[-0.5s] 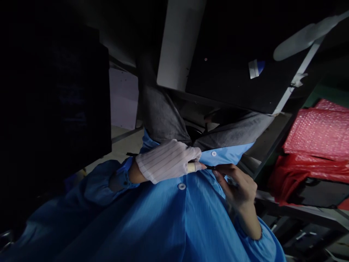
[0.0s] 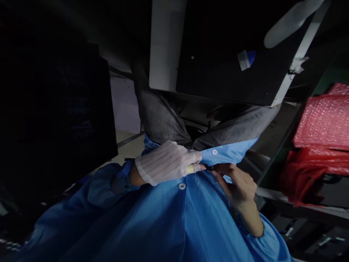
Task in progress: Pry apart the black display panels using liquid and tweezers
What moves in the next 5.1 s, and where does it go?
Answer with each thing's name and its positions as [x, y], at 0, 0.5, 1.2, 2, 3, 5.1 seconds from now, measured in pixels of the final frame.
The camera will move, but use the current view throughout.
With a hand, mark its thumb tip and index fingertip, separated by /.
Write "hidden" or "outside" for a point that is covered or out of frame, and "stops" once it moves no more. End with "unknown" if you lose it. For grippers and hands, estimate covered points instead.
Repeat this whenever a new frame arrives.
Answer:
black display panel: [205, 167] [204, 168] [200, 165] [198, 168] [194, 165] [170, 153]
left hand: [206, 165]/[190, 163] [204, 164]/[192, 161] [199, 158]/[189, 159] [203, 162]/[184, 162] [197, 152]/[180, 160] unknown
right hand: [213, 169]/[211, 174] [212, 168]/[210, 174] [209, 168]/[208, 175] [208, 168]/[207, 174] [205, 166]/[204, 171] [219, 160]/[217, 163]

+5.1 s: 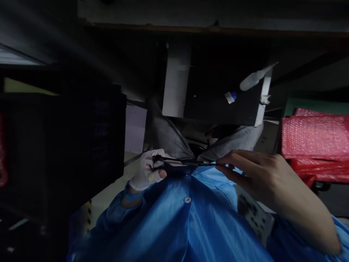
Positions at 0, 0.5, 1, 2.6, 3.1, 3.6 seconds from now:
black display panel: [185, 163] [176, 163] [182, 169] [202, 180] stops
right hand: [222, 165]/[221, 168] [211, 165]/[208, 167] [213, 167]/[211, 171] [241, 212]/[221, 185] [244, 200]/[221, 179] [244, 186]/[218, 175]

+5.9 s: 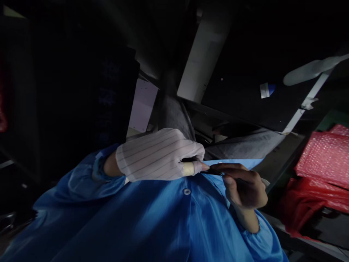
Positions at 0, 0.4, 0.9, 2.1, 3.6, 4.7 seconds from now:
black display panel: [207, 168] [207, 170] [207, 171] [199, 161] [197, 155] [192, 155]
left hand: [201, 164]/[193, 167] [202, 165]/[193, 170] [203, 169]/[193, 169] [195, 154]/[196, 162] [199, 146]/[194, 153] [198, 140]/[190, 148]
right hand: [221, 174]/[217, 176] [218, 173]/[207, 175] [221, 176]/[212, 177] [214, 166]/[207, 169] [214, 161]/[216, 168] [209, 162]/[208, 167]

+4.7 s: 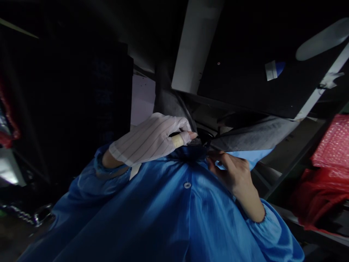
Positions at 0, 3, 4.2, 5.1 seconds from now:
black display panel: [190, 151] hidden [174, 133] [170, 132]
translucent squeeze bottle with nozzle: [320, 43] [238, 126] [203, 149] [206, 161]
right hand: [209, 157]/[209, 161] [245, 129]/[242, 126] [200, 147]/[206, 148] [203, 160]/[208, 159]

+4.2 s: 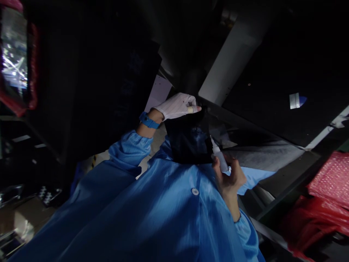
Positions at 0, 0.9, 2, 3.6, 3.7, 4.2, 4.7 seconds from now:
black display panel: [189, 138] [185, 136] [184, 134] [195, 147] stops
translucent squeeze bottle with nozzle: [220, 159] [219, 172] [242, 183] [324, 113] stops
left hand: [200, 109]/[190, 111] [193, 107]/[183, 109] [189, 107]/[181, 110] unknown
right hand: [215, 157]/[218, 159] [214, 170]/[216, 169] [239, 181]/[237, 182] [219, 152]/[219, 155] stops

